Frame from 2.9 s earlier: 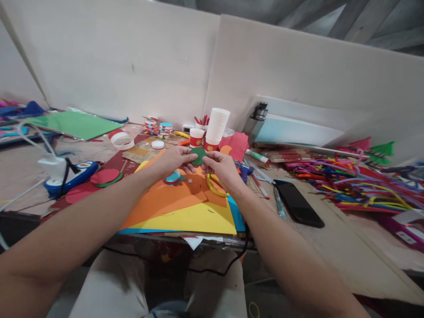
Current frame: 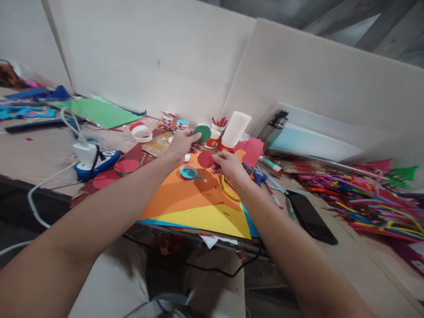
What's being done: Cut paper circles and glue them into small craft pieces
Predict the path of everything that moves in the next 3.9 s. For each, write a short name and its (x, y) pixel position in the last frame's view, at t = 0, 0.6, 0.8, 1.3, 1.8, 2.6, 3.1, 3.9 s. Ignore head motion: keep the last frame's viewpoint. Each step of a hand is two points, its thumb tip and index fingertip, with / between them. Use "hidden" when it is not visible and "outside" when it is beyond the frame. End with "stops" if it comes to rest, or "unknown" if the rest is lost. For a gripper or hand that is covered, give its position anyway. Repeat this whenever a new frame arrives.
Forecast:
green paper circle: (203, 134) (212, 150) (212, 151) (213, 155) (217, 154) (217, 152) (208, 148) (208, 147)
red paper circle: (206, 159) (225, 155) (217, 159) (220, 153) hidden hidden hidden hidden
yellow-handled scissors: (226, 185) (226, 185) (226, 185) (226, 185) (226, 185) (226, 185) (229, 178) (234, 166)
left hand: (204, 133)/(202, 136) (214, 149)/(208, 152) (213, 151)/(206, 152) (216, 156)/(209, 154) (218, 154)/(213, 154) (224, 154)/(220, 153) (216, 149)/(212, 146) (215, 146)/(210, 143)
right hand: (210, 155)/(214, 159) (226, 154)/(230, 158) (223, 158)/(227, 161) (223, 153)/(226, 158) stops

